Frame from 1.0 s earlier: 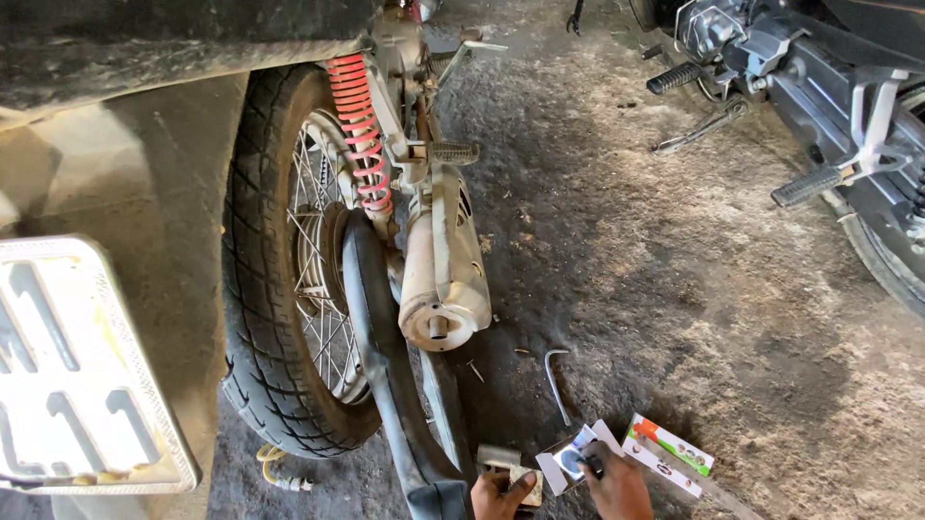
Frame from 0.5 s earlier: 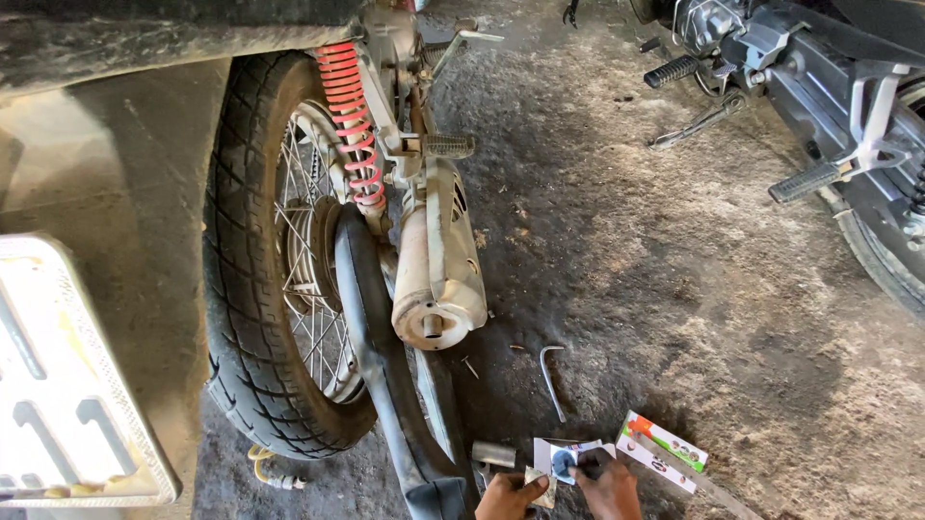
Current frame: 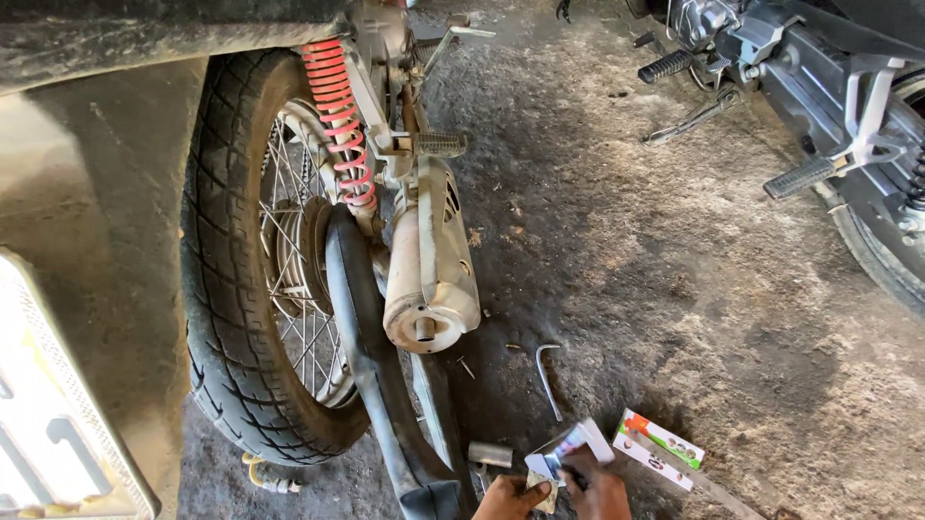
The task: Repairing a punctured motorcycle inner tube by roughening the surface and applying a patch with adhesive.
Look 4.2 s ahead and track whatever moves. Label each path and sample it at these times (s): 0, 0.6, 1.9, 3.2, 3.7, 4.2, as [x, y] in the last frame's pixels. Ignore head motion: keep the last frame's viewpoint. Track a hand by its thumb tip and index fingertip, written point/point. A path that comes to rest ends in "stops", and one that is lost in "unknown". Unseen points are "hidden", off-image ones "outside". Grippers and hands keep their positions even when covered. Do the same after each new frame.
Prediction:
open cardboard patch kit tray: [569, 454] [564, 452] [546, 444] hidden hidden hidden
white, green and orange patch box: [658, 448] [658, 448] [658, 448] [600, 449] [588, 452] [583, 479]
small folded sandpaper piece: [542, 493] [532, 483] [512, 445] hidden hidden hidden
left hand: [547, 487]/[538, 500] [537, 488]/[533, 487] [520, 446]/[524, 450] unknown
right hand: [564, 476]/[567, 467] [590, 444]/[587, 404] [577, 447]/[589, 425] [604, 481]/[613, 424] [599, 483]/[605, 425] [586, 515]/[579, 442]

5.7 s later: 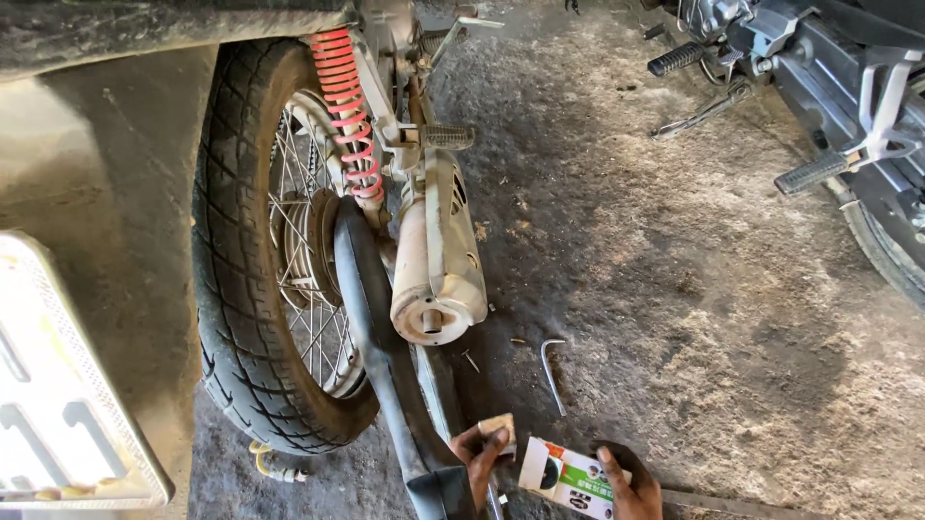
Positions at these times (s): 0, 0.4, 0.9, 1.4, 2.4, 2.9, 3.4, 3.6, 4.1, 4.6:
left hand: [506, 437]/[507, 431] [495, 455]/[497, 434] [519, 448]/[523, 457] [502, 437]/[507, 445] [524, 457]/[521, 455] [529, 456]/[517, 456] [524, 458]/[516, 453] [525, 460]/[515, 443] [526, 451]/[519, 445] [528, 453]/[525, 444]
right hand: [603, 456]/[596, 452] [612, 453]/[607, 456] [603, 479]/[578, 449] [619, 493]/[606, 461] [606, 495]/[600, 472] [599, 498]/[594, 476] [596, 500]/[586, 474] [594, 499]/[591, 473] [596, 499]/[589, 472] [569, 502]/[577, 461]

